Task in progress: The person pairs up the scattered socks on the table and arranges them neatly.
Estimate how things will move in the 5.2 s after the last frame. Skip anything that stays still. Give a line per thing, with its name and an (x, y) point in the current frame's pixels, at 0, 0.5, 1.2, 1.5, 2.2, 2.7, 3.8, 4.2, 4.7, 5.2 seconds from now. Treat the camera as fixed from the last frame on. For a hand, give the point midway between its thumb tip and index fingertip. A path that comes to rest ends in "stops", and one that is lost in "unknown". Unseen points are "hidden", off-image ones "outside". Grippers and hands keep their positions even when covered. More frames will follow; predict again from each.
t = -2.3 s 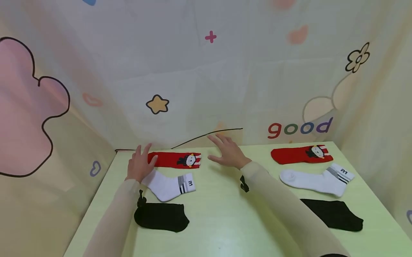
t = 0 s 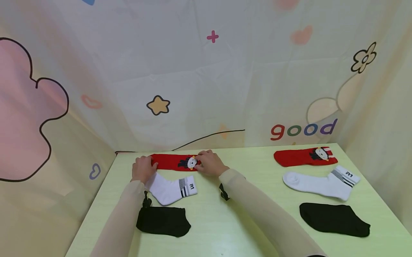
red sock with cartoon figure: (175, 162) (175, 163) (174, 162) (175, 161) (179, 157) (182, 155) (193, 159) (200, 162) (210, 166) (221, 175)
left hand: (161, 160) (159, 162) (155, 154) (155, 153) (157, 151) (159, 151) (168, 155) (175, 159) (183, 163) (191, 170)
right hand: (198, 161) (197, 160) (196, 159) (197, 158) (202, 155) (206, 152) (219, 157) (227, 161) (237, 165) (249, 171)

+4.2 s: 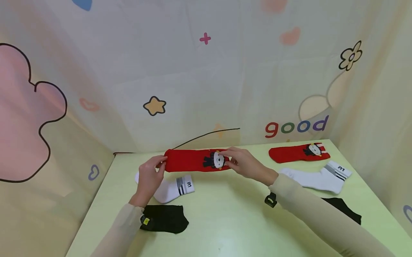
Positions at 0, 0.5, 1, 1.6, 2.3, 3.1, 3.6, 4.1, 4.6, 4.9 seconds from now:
red sock with cartoon figure: (197, 161) (206, 164) (217, 172) (231, 186) (238, 200) (244, 211) stops
left hand: (172, 158) (180, 162) (188, 169) (200, 183) (206, 194) (212, 204) (213, 206) stops
right hand: (223, 158) (232, 162) (244, 168) (259, 180) (265, 192) (268, 201) (269, 204) (270, 204) stops

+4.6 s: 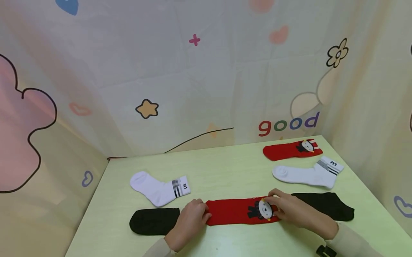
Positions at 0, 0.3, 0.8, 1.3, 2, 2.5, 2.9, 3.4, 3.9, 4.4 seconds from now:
left hand: (212, 209) (212, 208) (212, 208) (211, 208) (222, 189) (233, 173) (240, 163) (248, 156) (256, 151) (262, 149)
right hand: (266, 204) (267, 204) (268, 205) (267, 204) (270, 184) (275, 165) (279, 156) (285, 147) (290, 142) (291, 138)

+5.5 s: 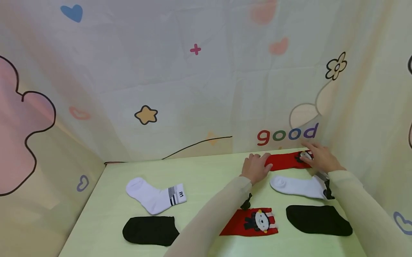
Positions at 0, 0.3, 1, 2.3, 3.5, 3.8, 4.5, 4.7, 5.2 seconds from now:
red sock with cartoon figure: (290, 161) (290, 161) (290, 161) (290, 161) (290, 160) (290, 158) (285, 154) (284, 155) (280, 157)
left hand: (268, 158) (269, 159) (269, 162) (266, 165) (267, 160) (266, 158) (259, 157) (257, 156) (250, 159)
right hand: (296, 149) (298, 152) (298, 155) (298, 156) (305, 151) (305, 149) (304, 147) (304, 147) (301, 149)

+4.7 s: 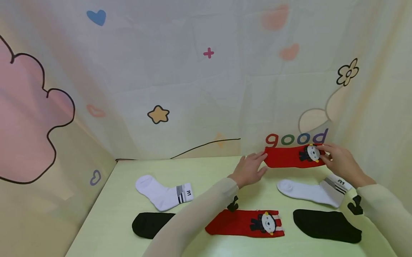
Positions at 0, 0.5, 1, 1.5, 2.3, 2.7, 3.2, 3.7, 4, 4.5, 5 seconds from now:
red sock with cartoon figure: (294, 157) (290, 158) (281, 162) (272, 166) (260, 174) (256, 178) (251, 186) (246, 196) (243, 202) (243, 212) (244, 216)
left hand: (265, 159) (259, 161) (249, 165) (241, 168) (229, 171) (225, 175) (220, 180) (214, 189) (213, 193) (212, 202) (213, 206)
right hand: (313, 152) (310, 153) (301, 159) (295, 163) (285, 171) (280, 176) (276, 183) (271, 192) (268, 198) (267, 207) (267, 211)

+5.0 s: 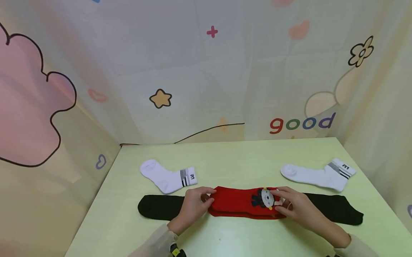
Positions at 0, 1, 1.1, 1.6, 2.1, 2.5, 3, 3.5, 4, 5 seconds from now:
red sock with cartoon figure: (247, 216) (247, 216) (247, 216) (247, 216) (247, 216) (247, 216) (247, 216) (245, 220) (244, 215) (243, 193)
red sock with cartoon figure: (247, 201) (247, 203) (247, 202) (247, 203) (247, 203) (247, 203) (247, 203) (246, 203) (245, 198) (242, 177)
left hand: (216, 191) (217, 195) (217, 195) (217, 195) (218, 191) (227, 194) (230, 204) (228, 206) (228, 200) (226, 181)
right hand: (270, 196) (269, 202) (269, 202) (269, 202) (270, 196) (264, 198) (262, 205) (263, 207) (262, 201) (258, 180)

